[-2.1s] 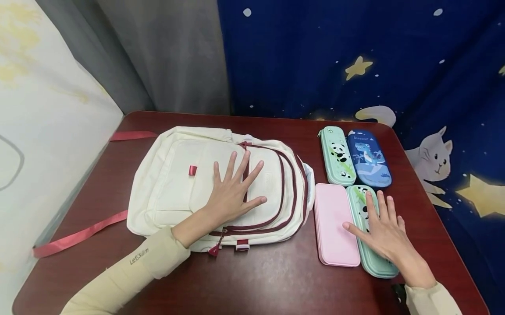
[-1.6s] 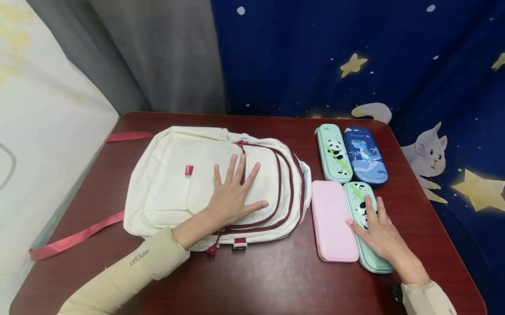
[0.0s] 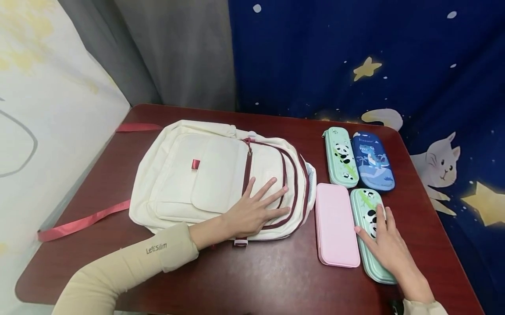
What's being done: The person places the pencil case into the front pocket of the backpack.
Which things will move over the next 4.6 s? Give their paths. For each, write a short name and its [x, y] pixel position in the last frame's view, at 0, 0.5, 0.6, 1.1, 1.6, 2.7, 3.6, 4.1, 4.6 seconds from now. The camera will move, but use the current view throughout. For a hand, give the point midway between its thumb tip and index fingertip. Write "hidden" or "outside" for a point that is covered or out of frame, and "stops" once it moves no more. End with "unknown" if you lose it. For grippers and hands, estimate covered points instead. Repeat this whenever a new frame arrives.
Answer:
left hand: [276, 213] [278, 216] [276, 213] [259, 203] [227, 198] [206, 202] [239, 188] [242, 178] [235, 178]

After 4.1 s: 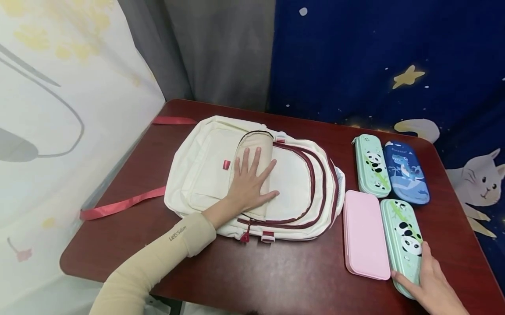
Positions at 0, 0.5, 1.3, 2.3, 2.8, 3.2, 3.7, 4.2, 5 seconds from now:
mint green panda pencil case: [405, 248] [415, 245] [361, 191] [309, 183] [306, 181] [303, 179] [300, 174] [294, 171] [308, 181]
left hand: [271, 177] [265, 176] [265, 175] [264, 176] [264, 176] [262, 175] [259, 172] [258, 173] [267, 182]
right hand: [406, 258] [425, 264] [370, 207] [316, 197] [315, 195] [311, 193] [308, 190] [304, 185] [319, 198]

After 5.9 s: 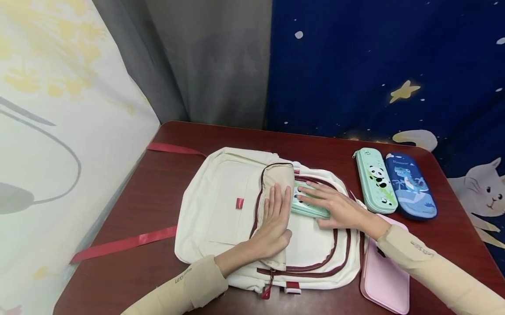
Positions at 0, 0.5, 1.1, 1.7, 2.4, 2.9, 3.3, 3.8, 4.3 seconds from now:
right hand: [303, 210] [310, 209] [303, 205] [293, 198] [304, 199] [305, 197] [300, 195] [308, 191] [361, 176]

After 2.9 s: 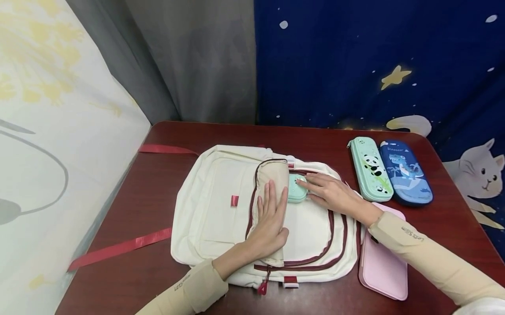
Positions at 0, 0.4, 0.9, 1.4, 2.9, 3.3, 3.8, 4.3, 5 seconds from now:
mint green panda pencil case: [371, 169] [371, 169] [371, 169] [370, 169] [359, 161] [352, 167] [348, 206] [340, 229] [321, 228]
right hand: [300, 191] [294, 190] [302, 185] [356, 167] [353, 169] [354, 180] [357, 225] [354, 246] [330, 239]

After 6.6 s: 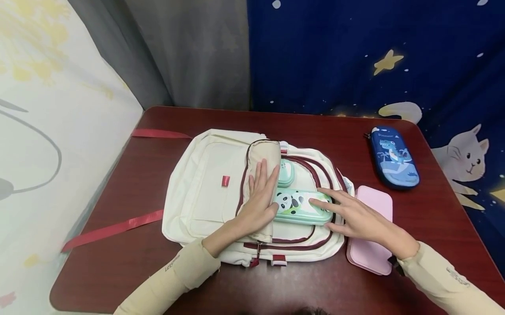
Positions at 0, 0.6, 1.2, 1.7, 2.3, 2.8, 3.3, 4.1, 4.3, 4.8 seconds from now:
mint green panda pencil case: [298, 207] [296, 208] [292, 207] [291, 207] [289, 205] [285, 205] stops
right hand: [314, 216] [303, 217] [291, 214] [298, 209] [297, 208] [287, 206] [290, 204] [284, 203] [283, 203] [279, 203]

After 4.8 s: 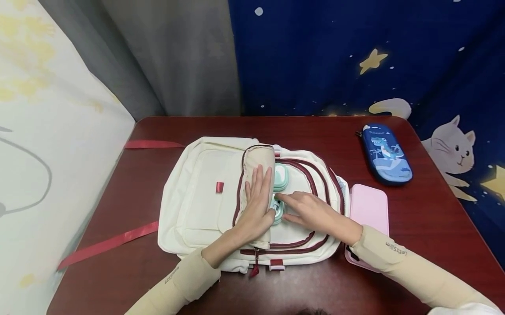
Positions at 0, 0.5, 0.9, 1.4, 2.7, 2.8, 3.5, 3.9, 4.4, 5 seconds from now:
blue dinosaur pencil case: [387, 154] [387, 154] [387, 154] [385, 152] [389, 151] [390, 150] [369, 146] [351, 151] [335, 161] [319, 180]
right hand: [275, 206] [316, 181] [367, 164] [388, 159] [388, 159] [390, 159] [374, 156] [357, 163] [343, 175] [331, 194]

